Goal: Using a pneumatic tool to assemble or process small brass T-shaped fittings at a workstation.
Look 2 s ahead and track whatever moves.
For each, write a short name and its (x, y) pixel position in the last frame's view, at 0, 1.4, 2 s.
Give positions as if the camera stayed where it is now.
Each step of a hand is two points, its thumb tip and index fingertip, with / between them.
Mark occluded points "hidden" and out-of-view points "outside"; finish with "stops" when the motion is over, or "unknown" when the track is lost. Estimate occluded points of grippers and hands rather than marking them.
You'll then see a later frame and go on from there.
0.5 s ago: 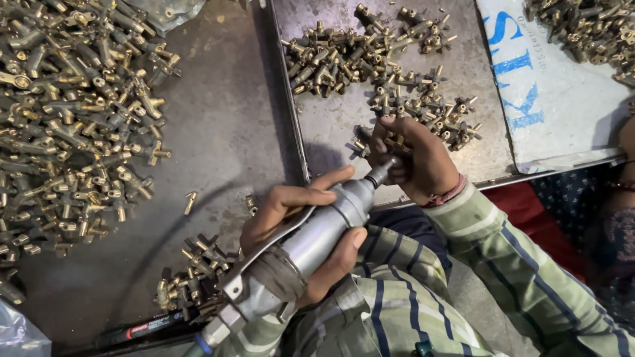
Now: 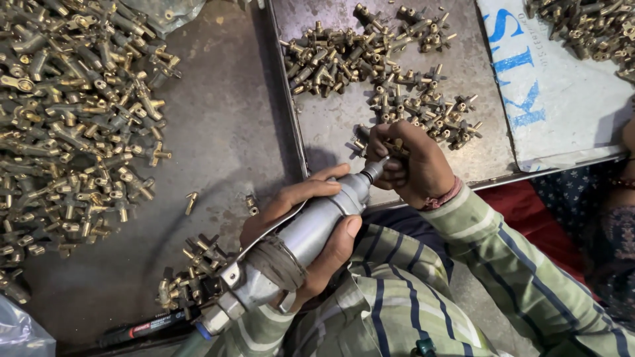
silver pneumatic screwdriver with green hose: (299, 245) (282, 204) (295, 222)
left hand: (355, 223)/(335, 184) (316, 185)/(312, 165) (339, 215)/(332, 196)
right hand: (386, 125)/(390, 154) (389, 127)/(388, 154) (389, 144)/(381, 128)

